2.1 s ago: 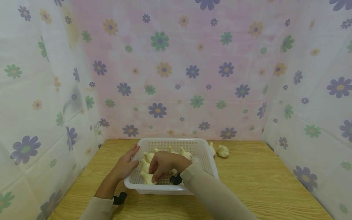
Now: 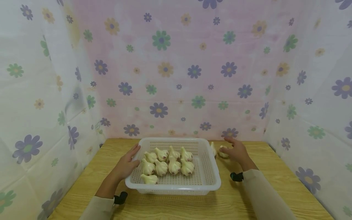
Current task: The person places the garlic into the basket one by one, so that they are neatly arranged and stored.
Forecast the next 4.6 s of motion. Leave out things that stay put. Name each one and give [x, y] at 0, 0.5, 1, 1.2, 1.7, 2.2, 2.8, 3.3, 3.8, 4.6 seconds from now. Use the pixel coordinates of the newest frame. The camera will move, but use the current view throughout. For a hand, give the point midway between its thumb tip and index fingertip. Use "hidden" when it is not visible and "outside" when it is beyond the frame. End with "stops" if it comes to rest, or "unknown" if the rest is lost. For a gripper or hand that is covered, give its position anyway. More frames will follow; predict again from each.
white garlic bulb: [223, 152] [224, 151] [224, 152] [224, 152] [224, 152] [222, 146] [217, 136] [205, 136] [197, 143] [182, 161]
right hand: [226, 144] [226, 149] [226, 151] [226, 151] [226, 151] [225, 144] [221, 133] [209, 133] [199, 141] [185, 159]

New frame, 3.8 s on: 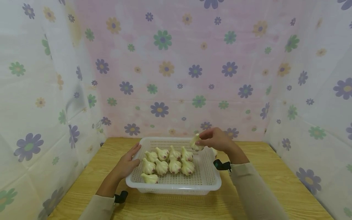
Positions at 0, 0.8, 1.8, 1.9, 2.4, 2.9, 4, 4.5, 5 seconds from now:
white garlic bulb: [197, 143] [183, 161] [172, 173] [172, 175] [170, 179] [168, 180] [164, 180] stops
right hand: [200, 141] [185, 159] [174, 170] [174, 171] [176, 174] [174, 179] [173, 181] [172, 169] [192, 148]

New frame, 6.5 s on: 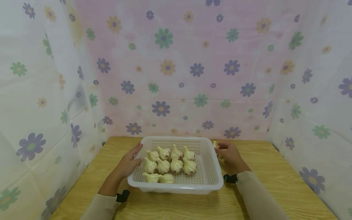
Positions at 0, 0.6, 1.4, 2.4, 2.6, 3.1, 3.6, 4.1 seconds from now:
white garlic bulb: [216, 149] [217, 149] [226, 151] [219, 137] [213, 139] [198, 151] [187, 169] [183, 176]
right hand: [219, 147] [219, 151] [232, 152] [226, 137] [220, 138] [203, 148] [190, 166] [185, 174]

